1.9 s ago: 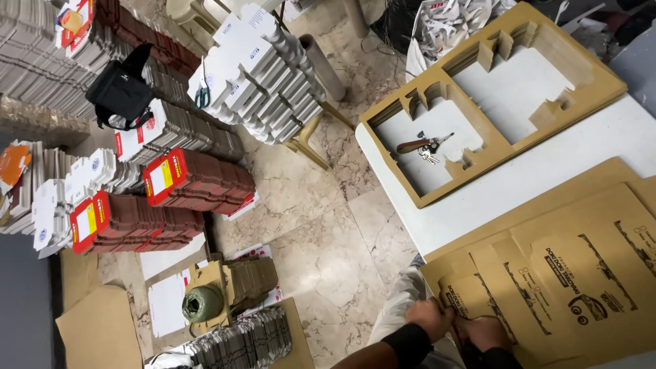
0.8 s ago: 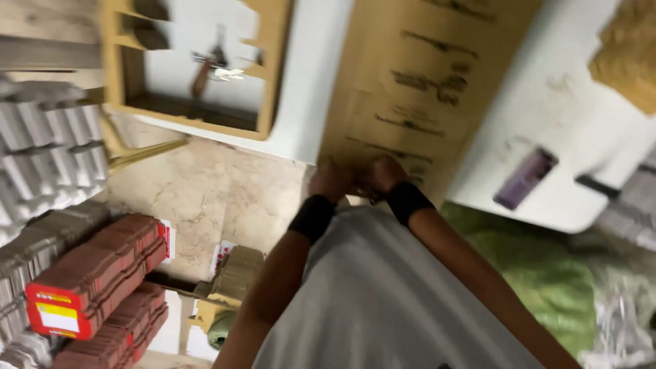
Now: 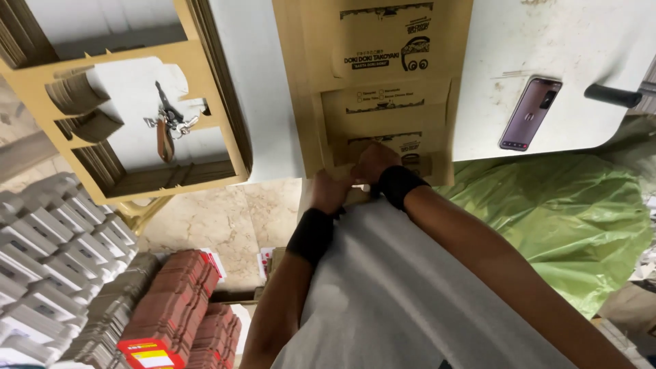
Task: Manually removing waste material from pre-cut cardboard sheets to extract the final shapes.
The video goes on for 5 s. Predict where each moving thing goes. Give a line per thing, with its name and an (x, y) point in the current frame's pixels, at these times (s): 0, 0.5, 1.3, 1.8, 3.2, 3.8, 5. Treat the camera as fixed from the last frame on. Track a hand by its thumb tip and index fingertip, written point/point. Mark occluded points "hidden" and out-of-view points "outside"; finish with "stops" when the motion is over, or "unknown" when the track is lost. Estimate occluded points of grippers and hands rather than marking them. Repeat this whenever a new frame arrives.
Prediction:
stack of printed die-cut cardboard sheets: (377, 62) (374, 63) (377, 59) (371, 58) (366, 64) (364, 63) (365, 69)
left hand: (363, 173)/(347, 175) (340, 156)/(318, 157) (336, 134)/(325, 144) (334, 142)/(315, 149) (329, 142)/(320, 153) (352, 149)/(336, 152) (323, 163)/(288, 126)
right hand: (356, 176)/(362, 178) (354, 177)/(362, 181) (330, 135)/(348, 151) (331, 152)/(348, 167) (334, 160)/(344, 167) (348, 168)/(350, 171) (408, 167)/(415, 168)

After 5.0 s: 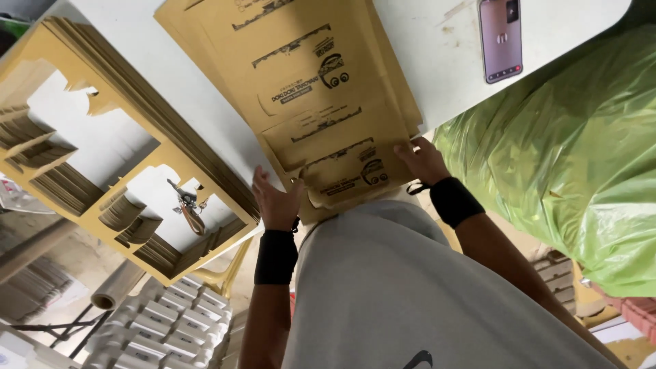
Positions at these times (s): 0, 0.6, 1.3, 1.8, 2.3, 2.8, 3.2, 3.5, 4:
stack of printed die-cut cardboard sheets: (302, 87) (302, 82) (301, 86) (305, 85) (308, 91) (317, 91) (315, 92) (316, 89) (320, 89)
left hand: (300, 184)/(260, 167) (377, 115)/(325, 79) (367, 170)/(371, 114) (359, 167)/(368, 110) (363, 165)/(373, 108) (389, 164)/(369, 108) (388, 162)/(367, 107) (384, 159)/(364, 105) (384, 164)/(371, 113)
right hand: (393, 149)/(408, 145) (379, 160)/(387, 161) (411, 159)/(401, 168) (393, 165)/(394, 171) (394, 156)/(392, 156) (414, 125)/(383, 148) (414, 133)/(403, 145) (414, 124)/(387, 140) (411, 134)/(394, 153)

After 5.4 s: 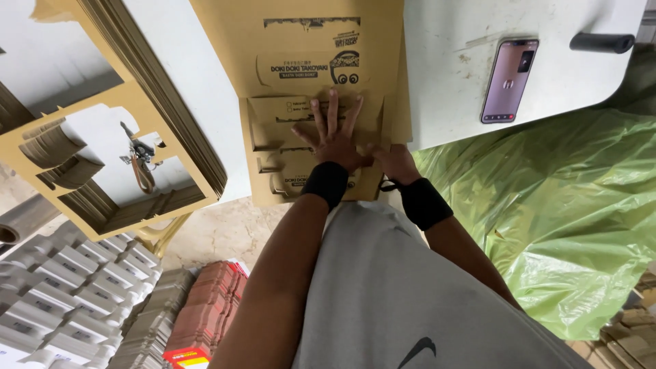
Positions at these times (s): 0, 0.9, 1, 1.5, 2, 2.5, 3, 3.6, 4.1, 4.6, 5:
stack of printed die-cut cardboard sheets: (313, 74) (315, 74) (318, 73) (318, 69) (313, 64) (319, 61) (314, 57) (312, 61) (311, 56) (320, 50) (326, 56)
left hand: (372, 147)/(360, 96) (363, 152)/(361, 95) (361, 153)/(360, 96) (360, 151)/(359, 98) (381, 103)/(316, 52) (383, 107)/(321, 54) (372, 98)/(319, 52) (356, 94)/(275, 87) (335, 96)/(279, 86) (354, 92)/(284, 84) (359, 99)/(286, 84)
right hand: (362, 143)/(375, 152) (387, 134)/(377, 158) (399, 129)/(393, 132) (387, 108)/(395, 111) (369, 80)/(389, 90) (369, 74)/(386, 94) (345, 69)/(375, 75) (373, 63)/(380, 74) (368, 74)/(371, 67) (381, 71)/(389, 72) (397, 75)/(389, 76)

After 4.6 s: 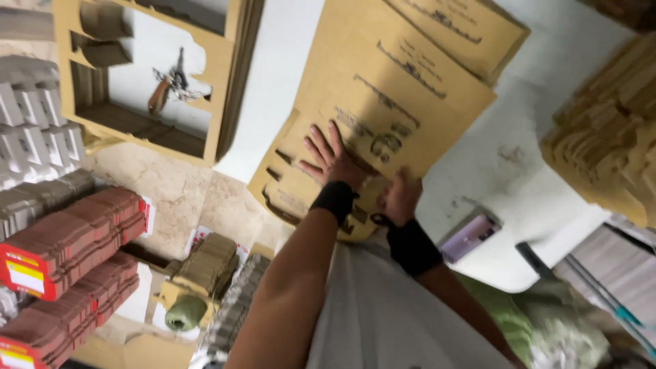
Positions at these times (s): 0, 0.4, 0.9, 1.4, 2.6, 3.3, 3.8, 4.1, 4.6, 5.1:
stack of printed die-cut cardboard sheets: (369, 121) (367, 124) (375, 123) (358, 125) (382, 106) (379, 118) (377, 137) (377, 142) (373, 136) (375, 127)
left hand: (371, 169)/(328, 123) (370, 176)/(330, 125) (368, 163)/(337, 124) (386, 144)/(354, 115) (279, 158)/(261, 135) (262, 197)/(275, 167) (281, 182)/(284, 165) (274, 195)/(282, 175) (310, 212)/(306, 197) (314, 205)/(308, 199)
right hand: (396, 167)/(400, 170) (401, 172)/(395, 166) (404, 168)/(397, 177) (395, 180)/(388, 176) (387, 211)/(398, 211) (354, 229)/(360, 230) (353, 236)/(361, 233) (346, 240)/(354, 241) (347, 240)/(363, 244) (314, 212)/(319, 207)

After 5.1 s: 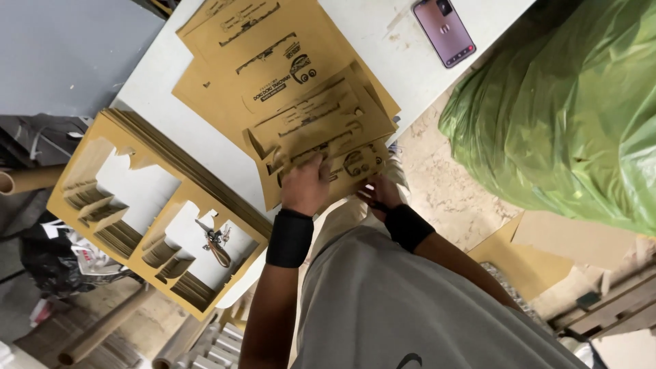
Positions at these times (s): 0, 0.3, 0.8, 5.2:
stack of printed die-cut cardboard sheets: (287, 92) (289, 91) (281, 93) (221, 159)
bunch of brown printed box blanks: hidden hidden (411, 162) (483, 195)
left hand: (328, 165)/(323, 170) (327, 158)/(321, 153) (332, 154)/(323, 149) (370, 164)/(379, 174)
right hand: (365, 179)/(366, 173) (360, 154)/(364, 158) (442, 175)/(458, 165) unknown

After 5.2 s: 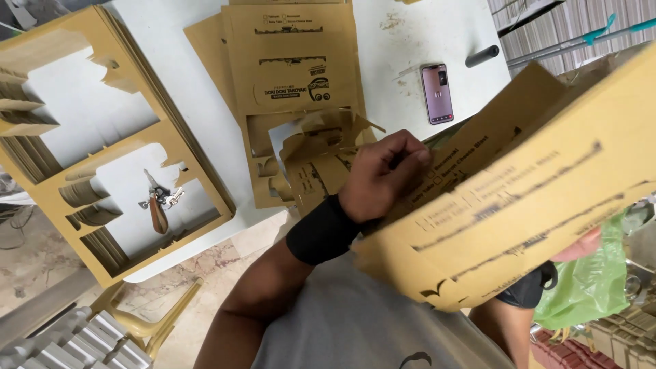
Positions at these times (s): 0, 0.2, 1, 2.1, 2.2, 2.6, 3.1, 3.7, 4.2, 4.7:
stack of printed die-cut cardboard sheets: (295, 103) (295, 103) (294, 104) (320, 63) stops
bunch of brown printed box blanks: (512, 195) (502, 192) (510, 172) (404, 117) (399, 121) (415, 109) (429, 113) (436, 89) outside outside
single silver-lined box blank: (323, 169) (323, 169) (290, 103) (280, 118) stops
left hand: (425, 153)/(428, 163) (413, 150)/(417, 157) (191, 86)/(186, 77) (385, 138)/(354, 115) (391, 149)/(360, 124) (384, 124)/(365, 111) (408, 112)/(376, 113) (407, 89)/(390, 75) (349, 96)/(339, 92) (330, 182)/(324, 179)

